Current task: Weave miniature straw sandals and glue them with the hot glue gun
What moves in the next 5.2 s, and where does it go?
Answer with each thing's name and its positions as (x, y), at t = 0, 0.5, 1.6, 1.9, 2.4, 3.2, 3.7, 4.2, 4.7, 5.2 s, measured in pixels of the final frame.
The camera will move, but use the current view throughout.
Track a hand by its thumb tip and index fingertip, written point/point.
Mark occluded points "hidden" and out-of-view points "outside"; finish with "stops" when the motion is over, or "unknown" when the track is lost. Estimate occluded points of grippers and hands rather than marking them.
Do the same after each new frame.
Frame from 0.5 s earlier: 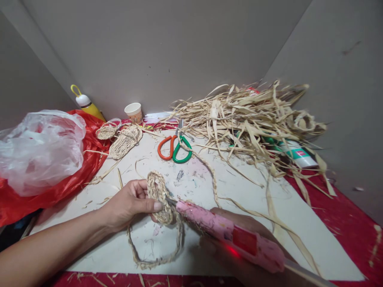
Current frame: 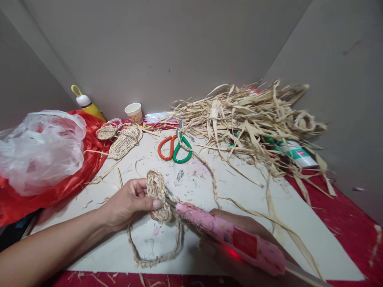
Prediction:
woven straw sandal sole with trailing braid: (158, 195) (151, 187) (145, 201) (147, 202) (148, 205) (150, 205) (150, 205) (141, 190) (133, 193) (240, 145)
pink hot glue gun: hidden (246, 221) (212, 180) stops
left hand: (164, 208)/(167, 199) (157, 195)/(156, 192) (152, 218)/(161, 196) (153, 218)/(162, 198) (153, 214)/(165, 202) (156, 217)/(167, 204) (157, 212)/(164, 202) (145, 197)/(148, 190) (147, 218)/(154, 214) (111, 158)/(111, 167)

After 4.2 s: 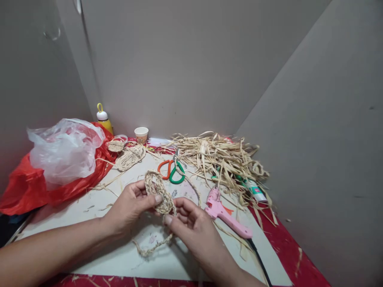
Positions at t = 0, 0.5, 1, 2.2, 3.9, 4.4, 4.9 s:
woven straw sandal sole with trailing braid: (159, 194) (158, 193) (225, 173) (189, 164) (168, 168) (171, 172) (173, 174)
pink hot glue gun: (220, 210) (220, 210) (220, 210) (220, 210) hidden hidden (242, 218)
left hand: (164, 198)/(163, 195) (168, 210)/(170, 211) (140, 166)/(137, 174) (166, 171)/(167, 158) (180, 174)/(176, 181) (182, 184)/(174, 188) (184, 186)/(177, 191)
right hand: (161, 216)/(170, 210) (165, 211)/(171, 212) (233, 174)/(235, 172) (202, 172)/(206, 174) unknown

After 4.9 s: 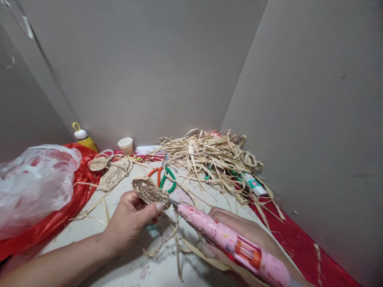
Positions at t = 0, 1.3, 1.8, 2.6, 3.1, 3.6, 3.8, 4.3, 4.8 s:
woven straw sandal sole with trailing braid: (151, 192) (149, 193) (147, 190) (141, 187) (146, 197) (150, 205) (151, 205) (147, 196) (147, 197)
pink hot glue gun: (229, 240) (226, 239) (227, 240) (213, 220) (208, 250) stops
loose flat straw strip: (215, 262) (215, 260) (215, 260) (194, 233) (216, 242) (177, 254) (192, 239) (219, 185) hidden
left hand: (164, 205)/(158, 211) (164, 204)/(156, 212) (161, 202)/(156, 206) (155, 198)/(150, 202) (160, 209)/(152, 218) (166, 221)/(167, 220) (166, 221)/(161, 225) (161, 209)/(150, 220) (162, 210)/(150, 222)
right hand: (199, 243)/(187, 223) (197, 233)/(222, 251) (195, 242)/(192, 230) (226, 223)/(220, 222) (225, 222)/(217, 232) (173, 218)/(177, 218) (193, 214)/(188, 218) (231, 183)/(224, 177) (235, 158)/(237, 161)

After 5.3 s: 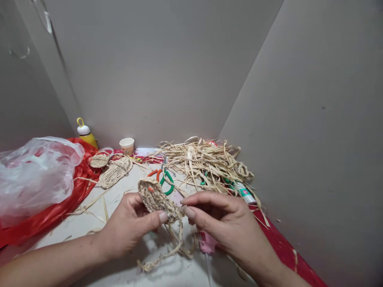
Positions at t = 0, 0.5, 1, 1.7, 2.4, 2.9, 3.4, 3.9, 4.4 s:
woven straw sandal sole with trailing braid: (159, 200) (160, 204) (161, 204) (159, 200) (159, 202) (159, 202) (159, 202) (156, 199) (149, 196)
left hand: (173, 216)/(170, 218) (176, 223)/(173, 222) (174, 222)/(173, 223) (171, 218)/(170, 219) (171, 218)/(172, 223) (172, 218)/(172, 221) (172, 216)/(171, 218) (169, 211)/(167, 214) (166, 209)/(167, 201)
right hand: (181, 208)/(180, 207) (181, 214)/(180, 219) (185, 217)/(175, 219) (186, 211)/(182, 212) (189, 217)/(176, 215) (189, 224)/(174, 215) (192, 225)/(180, 208) (196, 218)/(188, 201) (172, 206)/(177, 203)

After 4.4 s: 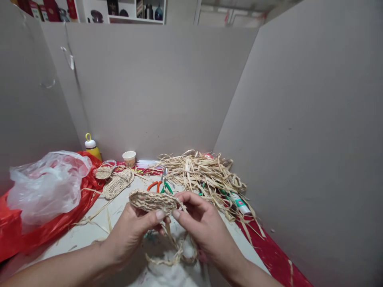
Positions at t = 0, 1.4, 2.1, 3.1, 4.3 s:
woven straw sandal sole with trailing braid: (153, 202) (246, 191) (189, 221) (160, 232) (155, 224)
left hand: (167, 212)/(169, 207) (150, 177)/(151, 182) (134, 164)/(135, 171) (161, 212)/(161, 200) (163, 212)/(157, 207)
right hand: (172, 210)/(176, 208) (279, 173)/(259, 163) (201, 202)/(203, 195) (168, 216)/(169, 211) (185, 198)/(182, 195)

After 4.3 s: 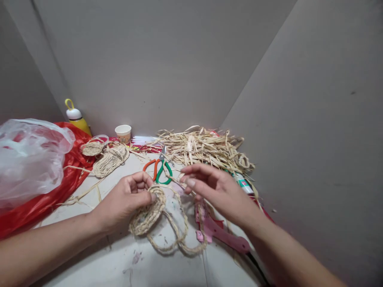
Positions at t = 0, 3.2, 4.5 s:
woven straw sandal sole with trailing braid: (148, 212) (150, 203) (151, 205)
left hand: (158, 198)/(152, 191) (150, 208)/(153, 205) (157, 202)/(152, 194)

